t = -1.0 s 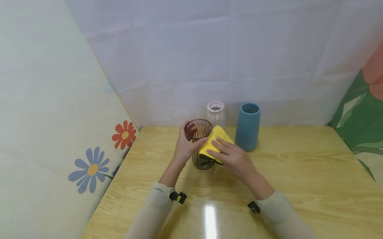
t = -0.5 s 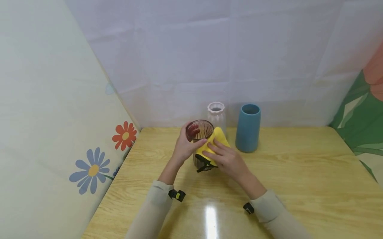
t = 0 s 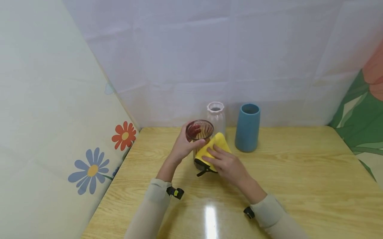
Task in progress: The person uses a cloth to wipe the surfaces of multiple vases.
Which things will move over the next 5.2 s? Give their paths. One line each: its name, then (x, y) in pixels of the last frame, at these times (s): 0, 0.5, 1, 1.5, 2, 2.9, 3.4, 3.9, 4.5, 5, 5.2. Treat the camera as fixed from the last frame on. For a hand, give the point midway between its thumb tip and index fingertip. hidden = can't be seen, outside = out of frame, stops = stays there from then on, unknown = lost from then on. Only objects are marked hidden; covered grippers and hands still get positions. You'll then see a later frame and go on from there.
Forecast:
yellow cloth with black trim: (212, 153) (215, 159) (215, 163) (216, 146) (213, 149) (214, 154) (215, 158) (215, 159) (217, 160) stops
right hand: (200, 160) (201, 166) (204, 168) (206, 153) (201, 155) (201, 161) (201, 164) (202, 166) (203, 168) (206, 169) (207, 169)

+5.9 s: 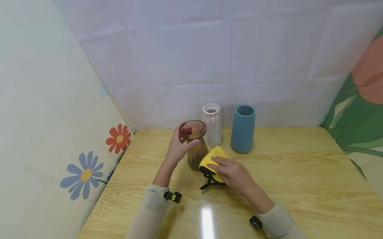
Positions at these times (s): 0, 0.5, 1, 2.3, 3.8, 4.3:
purple ribbed glass vase: (196, 145) (193, 144) (191, 142) (185, 134) (184, 130) (184, 130)
yellow cloth with black trim: (215, 164) (219, 163) (223, 162) (231, 156) (236, 145) hidden
left hand: (185, 131) (182, 129) (179, 127) (174, 119) (170, 107) unknown
right hand: (206, 168) (210, 166) (215, 165) (224, 160) (229, 152) unknown

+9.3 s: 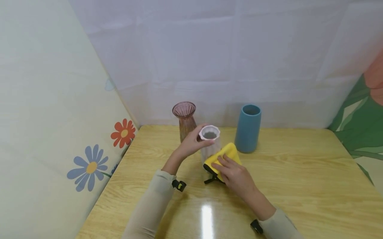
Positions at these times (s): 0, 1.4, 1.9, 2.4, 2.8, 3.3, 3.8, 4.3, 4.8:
yellow cloth with black trim: (222, 161) (221, 152) (220, 155) (220, 163) (225, 170) (222, 166) (221, 149) (219, 153) (220, 156)
right hand: (210, 168) (210, 160) (208, 164) (207, 172) (207, 176) (213, 169) (210, 157) (208, 160) (207, 165)

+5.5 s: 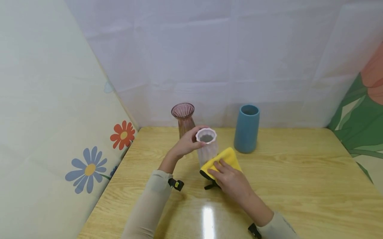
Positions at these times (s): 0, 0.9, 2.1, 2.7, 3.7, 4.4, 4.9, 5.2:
yellow cloth with black trim: (221, 165) (225, 150) (219, 158) (220, 163) (221, 163) (217, 149) (217, 153) (217, 157)
right hand: (206, 174) (215, 159) (208, 166) (208, 172) (214, 167) (208, 156) (207, 161) (207, 164)

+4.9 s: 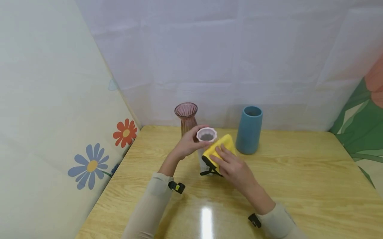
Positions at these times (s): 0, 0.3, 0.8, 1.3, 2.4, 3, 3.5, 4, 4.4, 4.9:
yellow cloth with black trim: (220, 153) (220, 157) (220, 161) (222, 168) (218, 151) (219, 156) (219, 162) (221, 167) (223, 162) (220, 151)
right hand: (209, 160) (209, 164) (210, 168) (209, 174) (209, 157) (208, 164) (208, 169) (208, 173) (215, 162) (211, 155)

